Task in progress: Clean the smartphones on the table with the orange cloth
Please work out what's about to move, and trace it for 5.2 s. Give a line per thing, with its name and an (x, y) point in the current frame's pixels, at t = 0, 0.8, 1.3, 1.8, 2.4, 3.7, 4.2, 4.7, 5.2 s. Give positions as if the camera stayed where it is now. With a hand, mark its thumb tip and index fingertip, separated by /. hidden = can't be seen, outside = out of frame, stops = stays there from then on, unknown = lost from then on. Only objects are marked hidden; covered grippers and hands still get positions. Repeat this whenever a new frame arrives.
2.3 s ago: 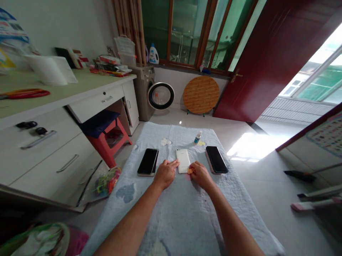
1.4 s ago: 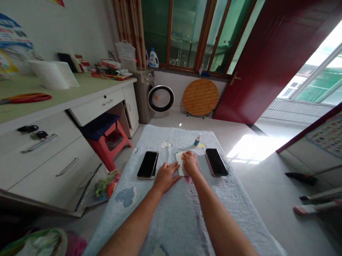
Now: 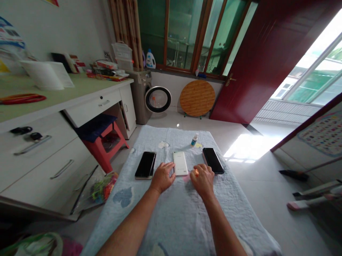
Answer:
orange cloth: (196, 173) (201, 178) (201, 178) (201, 178) (201, 178) (201, 178) (201, 178) (201, 178) (191, 175)
white smartphone: (181, 163) (179, 159) (184, 160) (178, 163) (178, 163) (214, 158) stops
left hand: (173, 174)/(176, 165) (166, 168)/(172, 160) (167, 169)/(172, 160) (167, 169)/(173, 161) (166, 169)/(172, 160) (168, 169)/(174, 164) stops
right hand: (192, 172)/(192, 169) (178, 169)/(180, 167) (190, 165)/(189, 157) (185, 168)/(184, 160) (174, 171)/(184, 161) (212, 162)/(221, 154) (211, 163)/(222, 156) (212, 161)/(219, 155) (194, 177)/(190, 178)

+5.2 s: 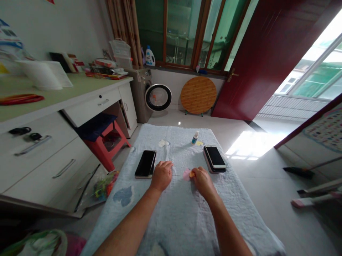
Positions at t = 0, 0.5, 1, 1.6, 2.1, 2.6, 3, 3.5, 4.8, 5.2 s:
orange cloth: (192, 174) (184, 169) (184, 169) (184, 169) (184, 169) (185, 169) (185, 168) (180, 171) (172, 155) (182, 155)
black smartphone: (146, 163) (146, 163) (148, 162) (149, 161) (150, 162) (174, 166) (176, 168) stops
left hand: (170, 169)/(175, 165) (170, 168)/(174, 163) (153, 169)/(142, 158) (152, 169)/(143, 159) (155, 170)/(146, 156) (176, 175)/(169, 161) (176, 185)/(175, 164) (179, 180)/(176, 166) stops
right hand: (195, 176)/(191, 176) (187, 171)/(183, 169) (186, 170)/(183, 168) (187, 171)/(183, 168) (187, 171)/(183, 168) (188, 170)/(183, 168) (188, 169)/(184, 167) (184, 174)/(180, 172) (175, 155)/(172, 157) (184, 155)/(181, 156)

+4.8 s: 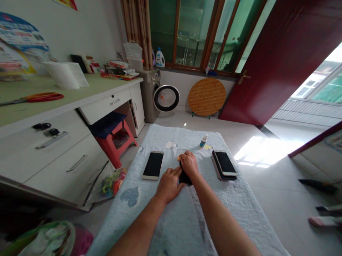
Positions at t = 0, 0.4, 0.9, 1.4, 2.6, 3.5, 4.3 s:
orange cloth: (180, 158) (189, 158) (187, 174) (188, 169) (191, 182) (184, 158) (182, 181)
right hand: (182, 158)/(179, 159) (192, 159)/(189, 159) (190, 176)/(185, 177) (192, 171)/(187, 170) (195, 183)/(189, 183) (186, 158)/(183, 158) (183, 181)/(178, 182)

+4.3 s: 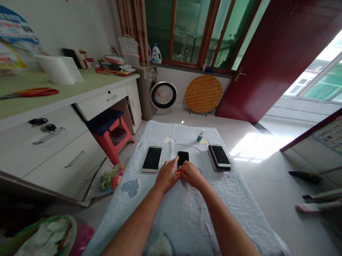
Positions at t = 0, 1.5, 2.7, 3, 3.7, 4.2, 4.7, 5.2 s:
orange cloth: (180, 173) (184, 162) (181, 149) (188, 151) (182, 150) (189, 156) (190, 170) (191, 177)
left hand: (180, 173)/(178, 157) (182, 175)/(183, 164) stops
right hand: (181, 173)/(176, 174) (186, 162)/(183, 162) (181, 151)/(180, 150) (189, 152)/(188, 151) (184, 151)/(182, 150) (190, 156)/(189, 157) (192, 170)/(190, 171) (194, 179)/(191, 177)

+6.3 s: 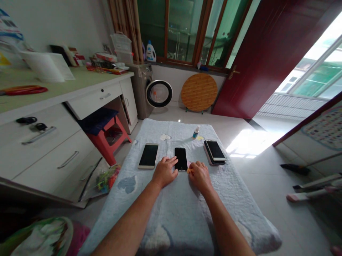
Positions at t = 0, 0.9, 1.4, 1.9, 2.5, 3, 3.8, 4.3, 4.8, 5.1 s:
orange cloth: (190, 171) (182, 149) (175, 147) (186, 150) (187, 169) (182, 169) (184, 161) (179, 148) (177, 161) (179, 160)
right hand: (192, 172)/(190, 170) (184, 149)/(182, 149) (177, 147)/(175, 147) (188, 151)/(187, 151) (190, 170)/(189, 170) (184, 171)/(182, 170) (186, 162)/(183, 161) (181, 148)/(178, 149) (178, 165)/(175, 167) (181, 159)/(178, 160)

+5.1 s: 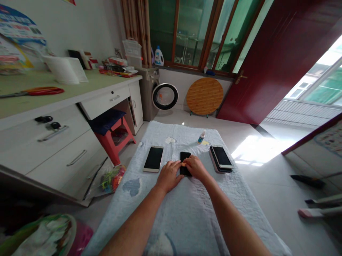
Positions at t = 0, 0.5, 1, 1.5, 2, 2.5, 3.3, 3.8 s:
orange cloth: (184, 164) (181, 151) (179, 161) (180, 156) (184, 151) (191, 153) (193, 177) (187, 160)
left hand: (183, 176)/(183, 164) (182, 175)/(184, 165) (182, 176)/(184, 168) (183, 176)/(184, 167) (183, 176)/(184, 167) (184, 176)/(185, 167) (183, 175)/(184, 165) (176, 170)/(184, 165)
right hand: (186, 164)/(182, 165) (182, 152)/(179, 152) (180, 165)/(178, 164) (181, 157)/(178, 158) (186, 150)/(183, 151) (193, 154)/(191, 154) (195, 177)/(192, 176) (190, 162)/(187, 161)

